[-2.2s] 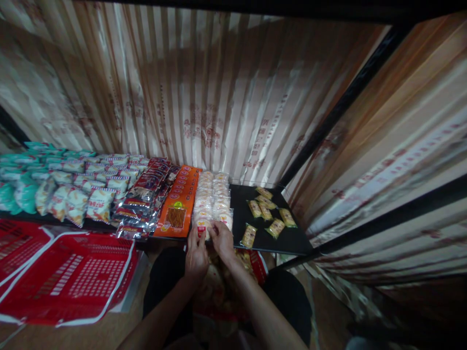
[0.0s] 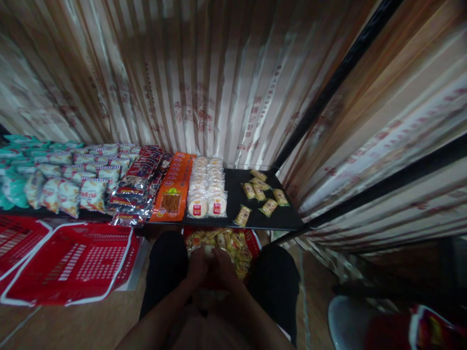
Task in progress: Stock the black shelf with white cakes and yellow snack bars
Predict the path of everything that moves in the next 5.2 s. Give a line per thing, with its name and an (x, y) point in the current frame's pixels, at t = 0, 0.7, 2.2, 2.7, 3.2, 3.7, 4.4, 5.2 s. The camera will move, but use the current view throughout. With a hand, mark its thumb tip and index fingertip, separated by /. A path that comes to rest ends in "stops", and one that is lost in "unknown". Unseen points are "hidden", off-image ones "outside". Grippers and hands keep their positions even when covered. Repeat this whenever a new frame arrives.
white round cake packet with red label: (209, 252) (210, 258) (206, 218) (215, 213) (217, 210) (218, 207) (220, 204) (220, 198)
left hand: (204, 258)/(207, 248) (203, 261)/(209, 249) (204, 223)/(197, 209) (212, 223)/(207, 208) (206, 215)/(196, 201) (216, 223)/(218, 212) (222, 209)/(227, 203) (223, 207)/(225, 200)
right hand: (217, 260)/(211, 252) (217, 260)/(211, 259) (213, 217)/(213, 219) (222, 214)/(221, 214) (225, 211)/(225, 204) (222, 214)/(228, 201) (215, 159)/(214, 157) (216, 159)/(213, 159)

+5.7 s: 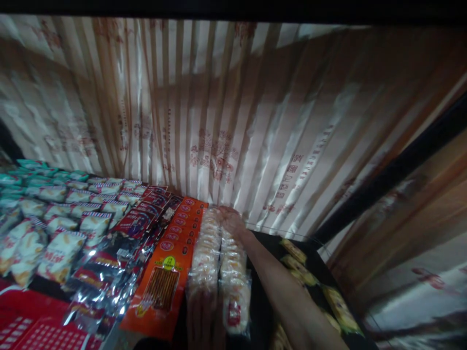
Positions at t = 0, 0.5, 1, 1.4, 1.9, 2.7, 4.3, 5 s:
white round cake packet with red label: (202, 301) (204, 299) (202, 299) (201, 293) (204, 291) (207, 294) (200, 300) (199, 295)
white round cake packet with red label: (236, 309) (236, 309) (236, 309) (234, 310) (233, 300) (231, 305) (231, 309) (231, 302)
left hand: (216, 318)/(222, 299) (213, 310)/(216, 292) (206, 318)/(214, 292) (201, 315)/(204, 290) (203, 309)/(206, 286) (202, 260)/(197, 245) (203, 229)/(202, 221) (238, 310)/(233, 281)
right hand: (219, 211)/(216, 209) (210, 212)/(207, 213) (230, 215)/(232, 204) (226, 341)/(235, 310) (232, 306)/(244, 283) (241, 274)/(250, 261) (252, 238)/(247, 231) unknown

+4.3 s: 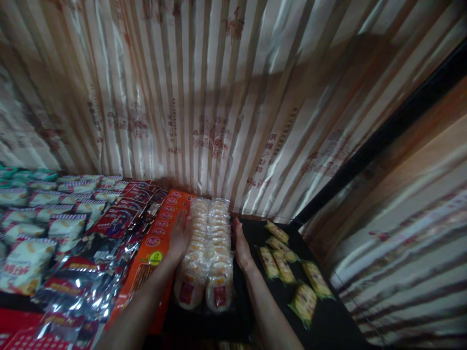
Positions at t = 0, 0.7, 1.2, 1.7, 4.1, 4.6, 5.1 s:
white round cake packet with red label: (219, 294) (219, 287) (217, 284) (216, 286) (212, 288) stops
left hand: (190, 220)/(188, 212) (226, 294)/(220, 267) (224, 293)/(219, 266) (221, 295)/(218, 268) outside outside outside

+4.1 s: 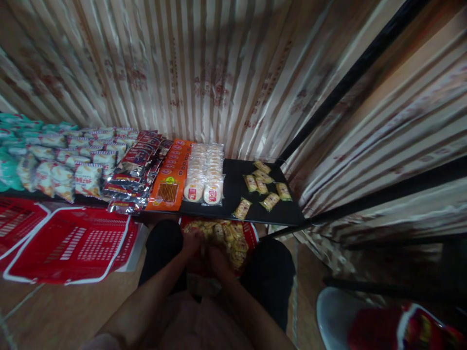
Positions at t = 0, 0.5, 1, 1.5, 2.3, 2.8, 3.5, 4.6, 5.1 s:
white round cake packet with red label: hidden hidden (221, 251) (214, 242) (209, 244) (201, 222) (200, 204) (194, 196) (194, 197)
left hand: (198, 233)/(203, 236) (203, 247)/(209, 244) (216, 264)/(220, 245) (208, 248)/(214, 234) (204, 244)/(206, 229) (196, 226)/(196, 224) (194, 221)/(194, 208) (192, 215)/(193, 204) (203, 253)/(207, 247)
right hand: (206, 254)/(202, 248) (215, 244)/(216, 240) (222, 239)/(219, 235) (220, 232)/(218, 227) (210, 241)/(204, 227) (208, 226)/(210, 213) (207, 206)/(205, 200) (203, 207)/(200, 199) (210, 245)/(208, 240)

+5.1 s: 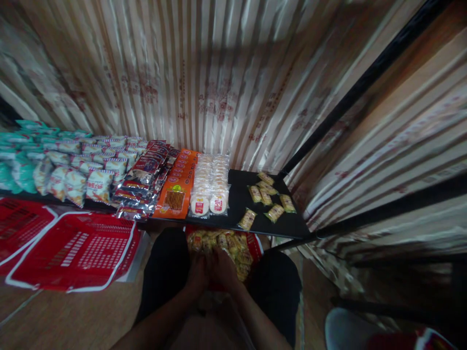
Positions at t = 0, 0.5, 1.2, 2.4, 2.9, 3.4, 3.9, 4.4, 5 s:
white round cake packet with red label: hidden (209, 256) (221, 258) (219, 212) (219, 210) (219, 209) stops
left hand: (207, 265)/(211, 258) (206, 275)/(211, 263) (216, 260)/(216, 239) (205, 222)/(203, 209) (206, 217)/(198, 203) (207, 216)/(200, 203) (207, 215)/(200, 201) (206, 218)/(200, 203) (206, 219)/(202, 205)
right hand: (214, 256)/(212, 251) (214, 259)/(210, 253) (227, 254)/(216, 246) (228, 211)/(225, 209) (223, 212)/(233, 202) (221, 213)/(231, 202) (221, 211)/(230, 200) (220, 212)/(229, 202) (216, 215)/(226, 204)

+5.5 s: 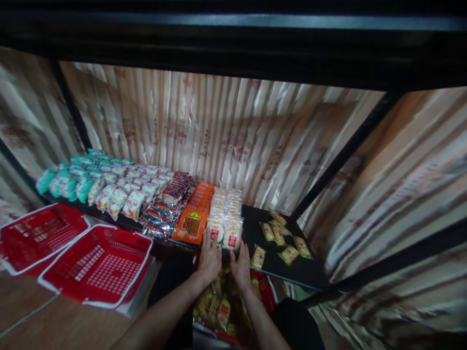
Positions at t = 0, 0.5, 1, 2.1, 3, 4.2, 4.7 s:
left hand: (217, 249)/(217, 235) (202, 229)/(202, 220) (208, 222)/(208, 214) (198, 221)/(206, 218) (197, 218)/(201, 211) (235, 273)/(243, 269) (240, 289)/(248, 286)
right hand: (233, 251)/(239, 242) (234, 253)/(240, 244) (236, 255)/(243, 247) (191, 210)/(198, 207) (189, 220)/(195, 211) (248, 267)/(251, 257) (258, 269)/(255, 254)

